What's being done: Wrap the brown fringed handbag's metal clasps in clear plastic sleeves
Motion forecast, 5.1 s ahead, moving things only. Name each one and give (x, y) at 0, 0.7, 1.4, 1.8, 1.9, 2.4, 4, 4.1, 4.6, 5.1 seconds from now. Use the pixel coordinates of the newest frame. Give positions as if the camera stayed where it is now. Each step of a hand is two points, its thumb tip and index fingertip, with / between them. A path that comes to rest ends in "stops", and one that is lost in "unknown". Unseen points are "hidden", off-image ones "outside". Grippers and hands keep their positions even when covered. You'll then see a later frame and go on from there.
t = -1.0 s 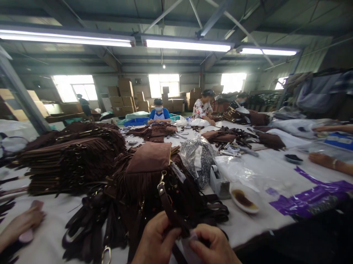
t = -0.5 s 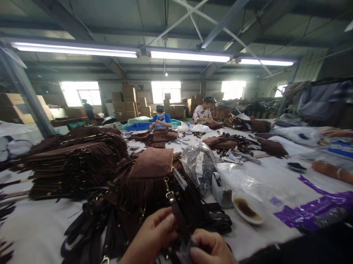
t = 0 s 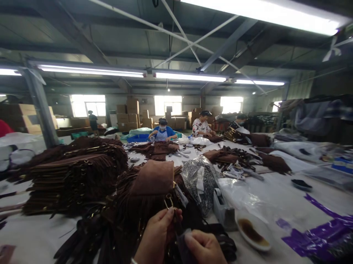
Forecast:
clear plastic sleeve: (184, 243) (178, 223) (175, 220) (175, 212) (174, 207) (173, 203) (171, 201) stops
left hand: (176, 208)/(180, 211) (174, 205)/(177, 208) (171, 195)/(172, 196) (173, 196)/(172, 200) (171, 197)/(171, 198) (164, 198)/(167, 204) unknown
right hand: (184, 229)/(186, 248) (175, 218)/(174, 224) (176, 215)/(175, 223) (174, 205)/(172, 213) (172, 198)/(171, 207) (172, 199)/(172, 208) (167, 193)/(170, 200) (167, 195)/(170, 203) (167, 197)/(169, 205) (168, 192)/(172, 201)

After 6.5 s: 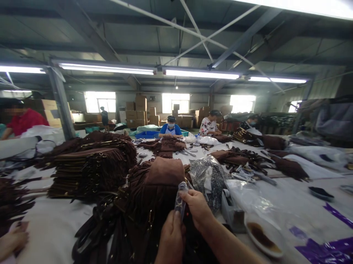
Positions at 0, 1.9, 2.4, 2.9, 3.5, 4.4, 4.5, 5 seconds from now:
clear plastic sleeve: (180, 199) hidden hidden hidden (177, 202) (177, 205) (177, 205) (178, 210)
right hand: (180, 191)/(184, 199) (232, 193)/(237, 203) (244, 214)/(242, 219) (232, 224)/(233, 232) (175, 212)/(175, 220) (178, 220)/(175, 227) (180, 222)/(178, 223) (181, 224)/(180, 221)

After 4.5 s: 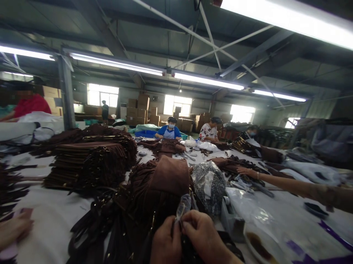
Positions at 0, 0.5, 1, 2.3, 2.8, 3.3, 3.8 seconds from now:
clear plastic sleeve: (183, 207) (184, 213) (179, 221) (183, 220) (183, 220) (180, 224) (178, 221)
left hand: (177, 221)/(181, 227) (183, 225)/(184, 235) (179, 230)/(182, 249) (180, 233)/(183, 233) (178, 231)/(178, 242) (178, 236)/(178, 249) (172, 241)/(175, 255)
right hand: (186, 224)/(183, 225) (186, 227)/(185, 223) (183, 231)/(181, 226) (187, 234)/(182, 233) (187, 232)/(183, 240) (186, 237)/(186, 254) (180, 239)/(190, 258)

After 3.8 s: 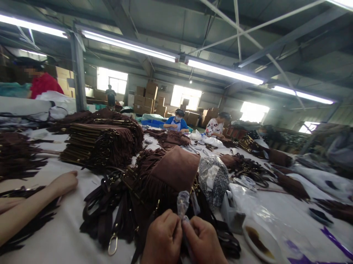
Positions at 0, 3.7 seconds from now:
brown fringed handbag: (174, 177) (168, 170)
left hand: (177, 221)/(179, 233) (161, 192)/(164, 177)
right hand: (184, 221)/(191, 238) (186, 187)/(185, 190)

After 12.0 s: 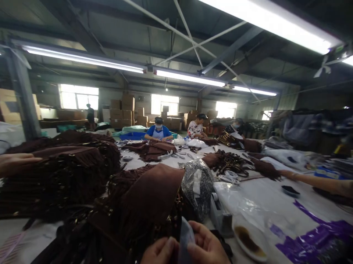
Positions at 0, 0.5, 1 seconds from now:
clear plastic sleeve: (186, 238) (177, 237) (186, 249)
right hand: (191, 244)/(186, 224) (184, 240)/(185, 219) (184, 246)/(190, 255)

